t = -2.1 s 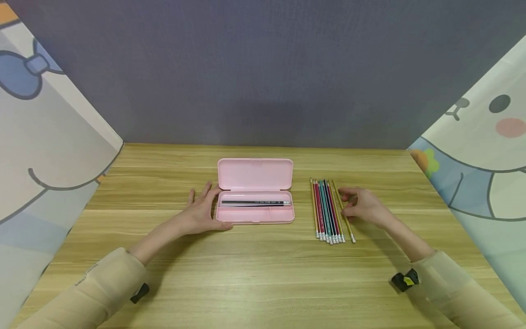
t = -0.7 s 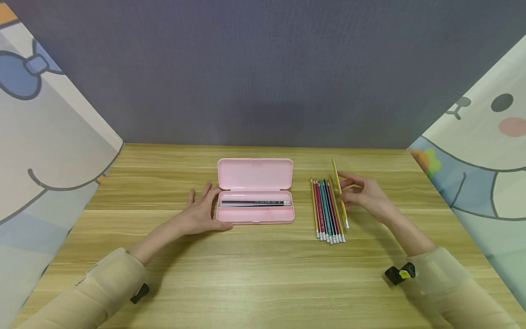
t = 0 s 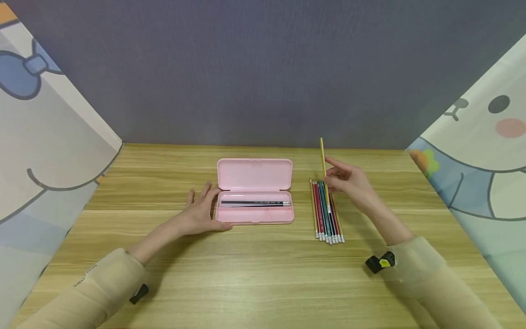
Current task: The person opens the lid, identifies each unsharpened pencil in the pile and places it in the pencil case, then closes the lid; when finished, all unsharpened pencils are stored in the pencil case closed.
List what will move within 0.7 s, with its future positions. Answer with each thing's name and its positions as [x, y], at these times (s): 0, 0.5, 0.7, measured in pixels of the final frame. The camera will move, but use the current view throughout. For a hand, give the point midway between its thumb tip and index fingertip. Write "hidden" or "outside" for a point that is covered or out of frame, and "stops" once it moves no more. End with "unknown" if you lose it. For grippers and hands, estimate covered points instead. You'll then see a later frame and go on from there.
yellow pencil: [325, 175] [312, 166] [303, 163]
right hand: [326, 169] [312, 159] [304, 157]

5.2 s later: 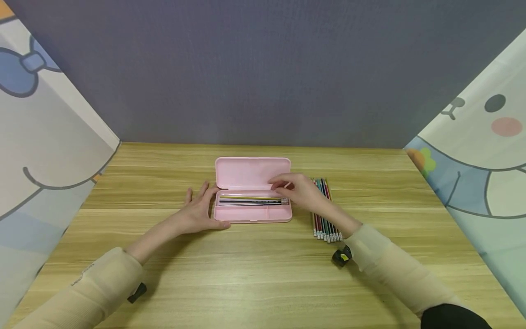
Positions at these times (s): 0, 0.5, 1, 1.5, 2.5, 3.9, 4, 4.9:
yellow pencil: [334, 209] [334, 209] [334, 209] [334, 209] [334, 209] [340, 209] [340, 209] [342, 183]
right hand: [270, 188] [295, 185] [321, 186] [332, 191] [339, 200] [341, 204] [342, 203] [346, 183]

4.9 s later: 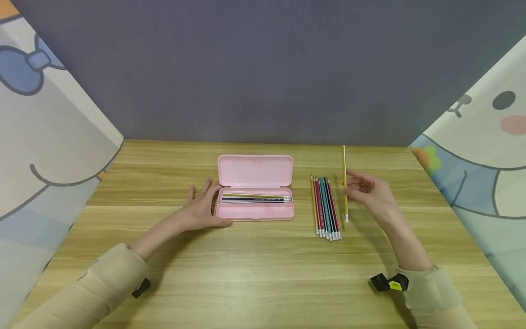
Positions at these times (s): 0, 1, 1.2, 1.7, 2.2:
yellow pencil: [345, 184] [288, 168] [276, 168] [260, 176] [257, 183]
right hand: [349, 183] [289, 170] [276, 170] [260, 177] [256, 185]

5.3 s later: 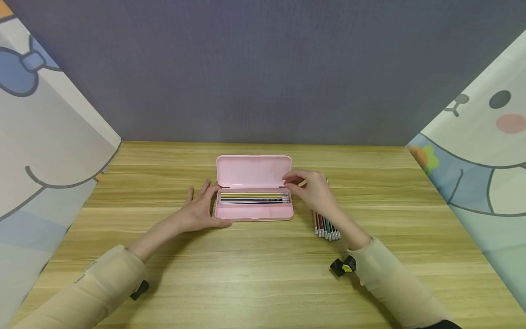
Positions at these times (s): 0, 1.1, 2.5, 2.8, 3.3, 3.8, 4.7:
right hand: [284, 183] [329, 193] [330, 199] stops

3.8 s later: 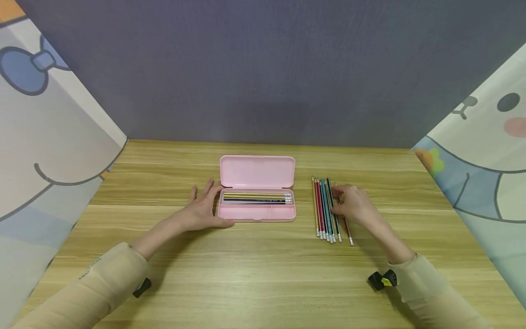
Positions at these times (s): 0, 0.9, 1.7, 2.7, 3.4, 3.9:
dark blue striped pencil: [334, 210] [334, 209] [335, 207] [331, 194] [312, 176] [290, 168]
right hand: [335, 201] [335, 200] [337, 197] [333, 187] [312, 169] [290, 164]

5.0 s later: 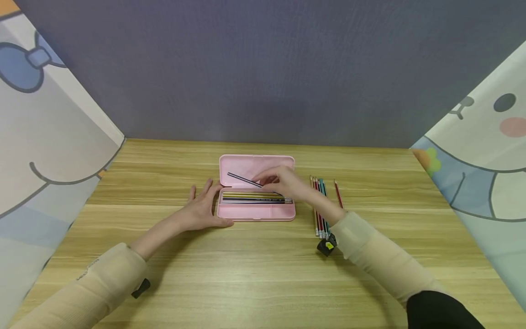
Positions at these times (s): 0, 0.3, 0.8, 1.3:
dark blue striped pencil: [258, 185] [255, 191] [256, 196] [256, 197]

